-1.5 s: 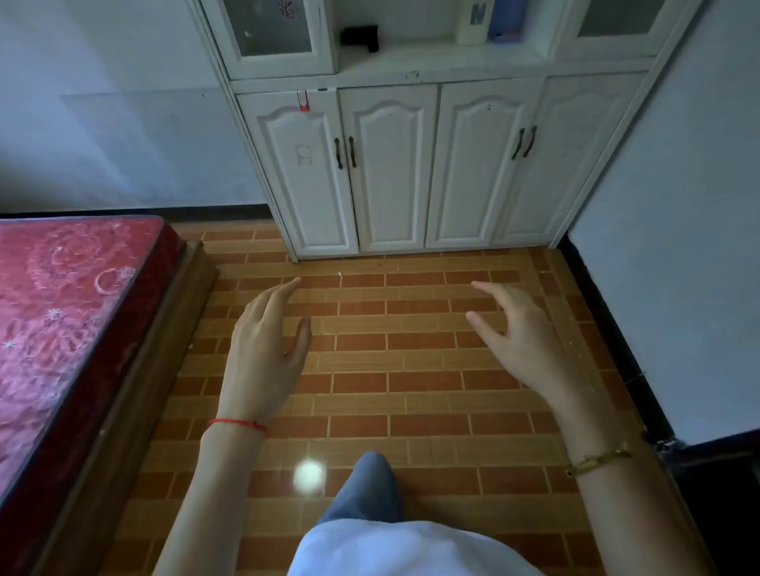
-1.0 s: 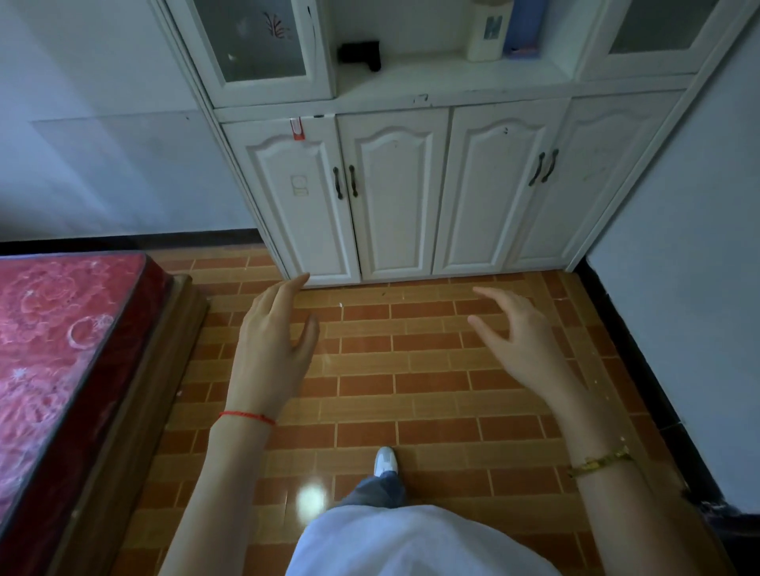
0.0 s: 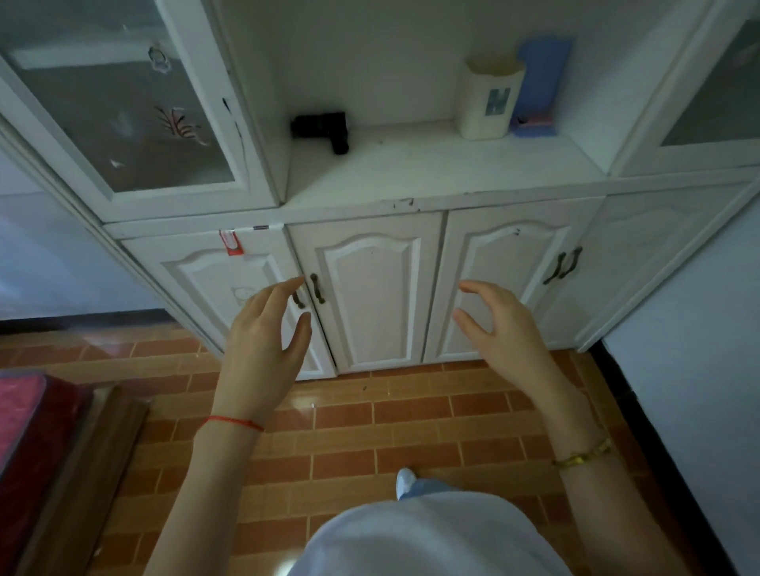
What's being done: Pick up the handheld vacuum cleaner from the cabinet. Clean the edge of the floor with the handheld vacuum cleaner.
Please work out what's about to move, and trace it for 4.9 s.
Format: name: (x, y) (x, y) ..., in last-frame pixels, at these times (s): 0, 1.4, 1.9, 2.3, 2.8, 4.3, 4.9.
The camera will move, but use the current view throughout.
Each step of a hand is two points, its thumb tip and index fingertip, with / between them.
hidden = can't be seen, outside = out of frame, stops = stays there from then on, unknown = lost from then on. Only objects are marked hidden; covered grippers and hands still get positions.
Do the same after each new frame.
black handheld vacuum cleaner: (324, 127) (324, 127) (326, 124) (328, 129) (340, 104) (485, 211) (570, 309)
left hand: (305, 317)/(300, 278) (311, 153)/(308, 135) (324, 172)/(317, 162) (325, 173)/(317, 163) (326, 173)/(318, 164) (403, 212)/(413, 208) (481, 266)/(490, 270)
right hand: (455, 308)/(457, 280) (347, 121)/(353, 121) (330, 124)/(347, 130) (326, 127)/(337, 136) (339, 107)/(338, 112) (471, 212)/(460, 219) (545, 308)/(531, 314)

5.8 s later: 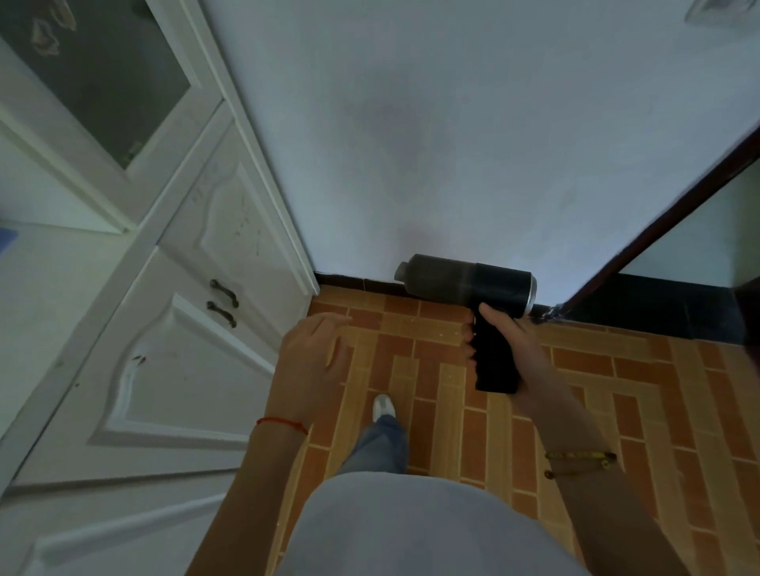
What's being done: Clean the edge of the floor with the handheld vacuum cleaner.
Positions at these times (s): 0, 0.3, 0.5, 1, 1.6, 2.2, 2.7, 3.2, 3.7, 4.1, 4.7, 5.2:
black handheld vacuum cleaner: (476, 285) (435, 203) (417, 175) (394, 142) (364, 177) (353, 225) (354, 269) (350, 297) (352, 301) (349, 305) (340, 302) (318, 299)
left hand: (351, 335)/(352, 332) (322, 256)/(329, 249) (319, 211)/(323, 221) (308, 192)/(311, 191) (300, 224)/(303, 217) (311, 262)/(313, 255) (321, 302)/(321, 294) (331, 324)/(328, 318) (339, 331)/(333, 325) stops
right hand: (472, 309)/(463, 323) (434, 221)/(428, 236) (417, 192)/(412, 207) (396, 156)/(394, 169) (367, 187)/(370, 194) (357, 233)/(356, 240) (356, 278)/(356, 280) (350, 303)/(355, 304) (350, 308)/(356, 306) (348, 312)/(354, 311) (339, 309)/(341, 302) (319, 306)/(319, 300)

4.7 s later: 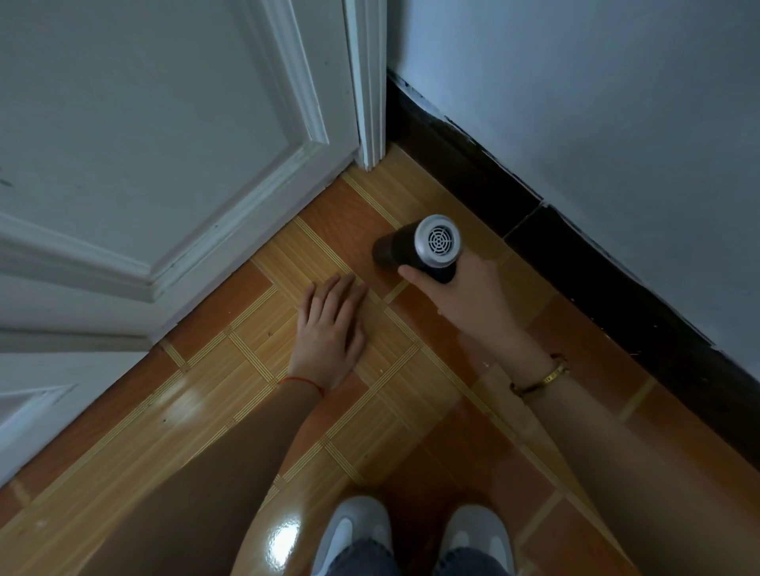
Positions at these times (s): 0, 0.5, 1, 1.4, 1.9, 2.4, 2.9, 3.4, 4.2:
black handheld vacuum cleaner: (420, 246) (358, 188) (312, 229) (362, 189) (282, 253) (381, 197) (418, 169) (479, 223) (570, 317)
left hand: (361, 322)/(360, 287) (360, 321)/(359, 286) (360, 323)/(355, 292) (360, 322)/(359, 283) (361, 326)/(355, 299) (362, 322)/(360, 283) (380, 302)/(381, 271) (388, 307)/(388, 277) (416, 322)/(424, 293)
right hand: (399, 270)/(422, 244) (344, 213)/(362, 195) (301, 260)/(318, 226) (343, 210)/(370, 187) (272, 282)/(289, 242) (360, 218)/(390, 193) (397, 186)/(429, 156) (456, 241)/(492, 206) (543, 332)/(574, 305)

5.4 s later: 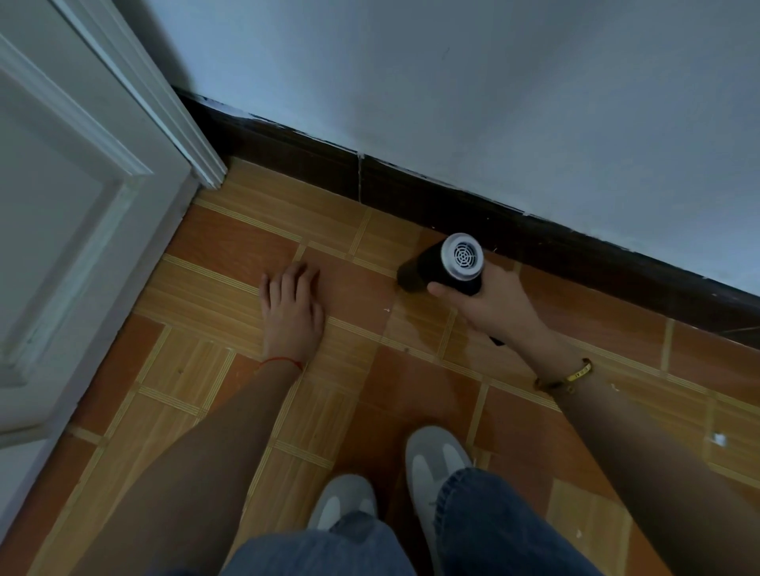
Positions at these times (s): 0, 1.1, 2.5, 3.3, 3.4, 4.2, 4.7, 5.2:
black handheld vacuum cleaner: (444, 265) (465, 284) (526, 296) (478, 362) (476, 357) (465, 324) (521, 337) (562, 326)
left hand: (311, 298)/(310, 269) (366, 305)/(371, 276) (410, 328)/(414, 296) (365, 378)/(355, 345) (352, 386)/(339, 354) (341, 380)/(327, 351) (342, 381)/(330, 352) (428, 358)/(425, 326)
right hand: (430, 285)/(447, 259) (448, 306)/(465, 271) (513, 317)/(530, 277) (471, 393)/(466, 349) (470, 385)/(466, 342) (452, 350)/(460, 317) (505, 360)/(518, 323) (543, 345)/(564, 312)

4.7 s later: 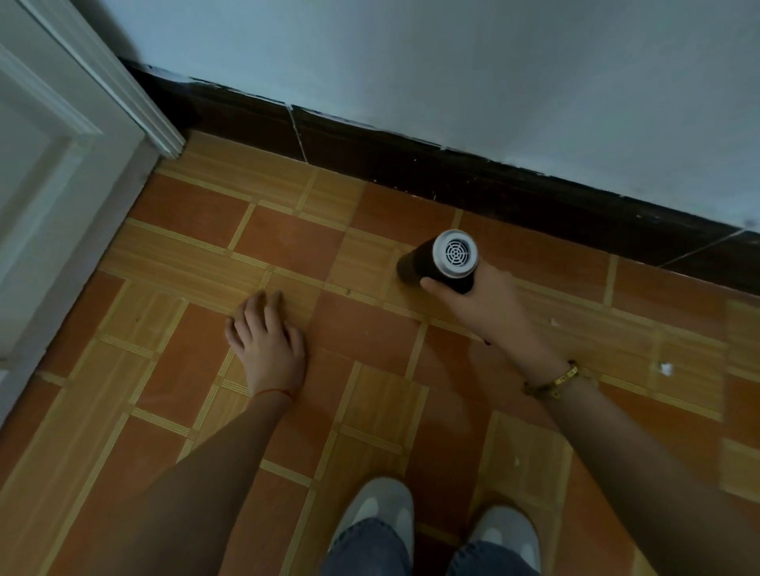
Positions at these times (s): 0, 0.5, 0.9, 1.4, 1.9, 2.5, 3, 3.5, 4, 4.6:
black handheld vacuum cleaner: (441, 261) (481, 249) (475, 216) (459, 215) (438, 213) (385, 186) (372, 173) (286, 188) (242, 169) (151, 204)
left hand: (286, 324)/(276, 298) (366, 297)/(363, 267) (379, 294)/(374, 265) (379, 293)/(374, 264) (379, 293)/(374, 264) (380, 293)/(374, 262) (376, 288)/(372, 260) (286, 295)/(273, 270) stops
right hand: (422, 281)/(442, 252) (460, 265)/(487, 239) (454, 229)/(480, 209) (442, 231)/(460, 213) (420, 228)/(441, 210) (367, 200)/(393, 171) (351, 188)/(379, 162) (276, 211)/(292, 194) (230, 193)/(245, 162) (153, 227)/(154, 203)

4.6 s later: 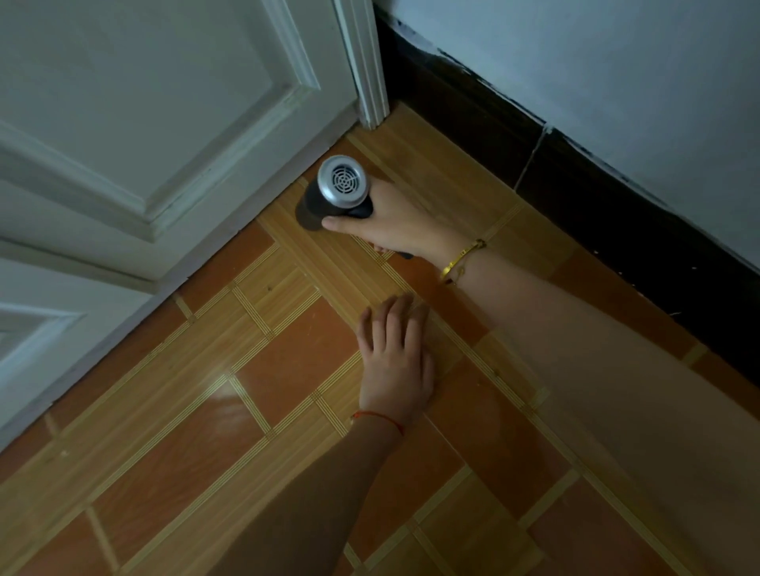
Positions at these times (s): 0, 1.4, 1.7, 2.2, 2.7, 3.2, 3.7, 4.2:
black handheld vacuum cleaner: (335, 192) (505, 173) (552, 214) (648, 315) (731, 394) outside outside outside
left hand: (425, 346)/(419, 307) (421, 344)/(420, 307) (422, 345)/(421, 309) (419, 346)/(420, 313) (495, 388)/(504, 350) (574, 446)/(599, 410) (599, 463)/(626, 430) (605, 466)/(625, 432)
right hand: (327, 221)/(337, 190) (476, 198)/(521, 162) (519, 237)/(562, 201) (605, 333)/(659, 294) (691, 404)/(759, 375) outside outside outside

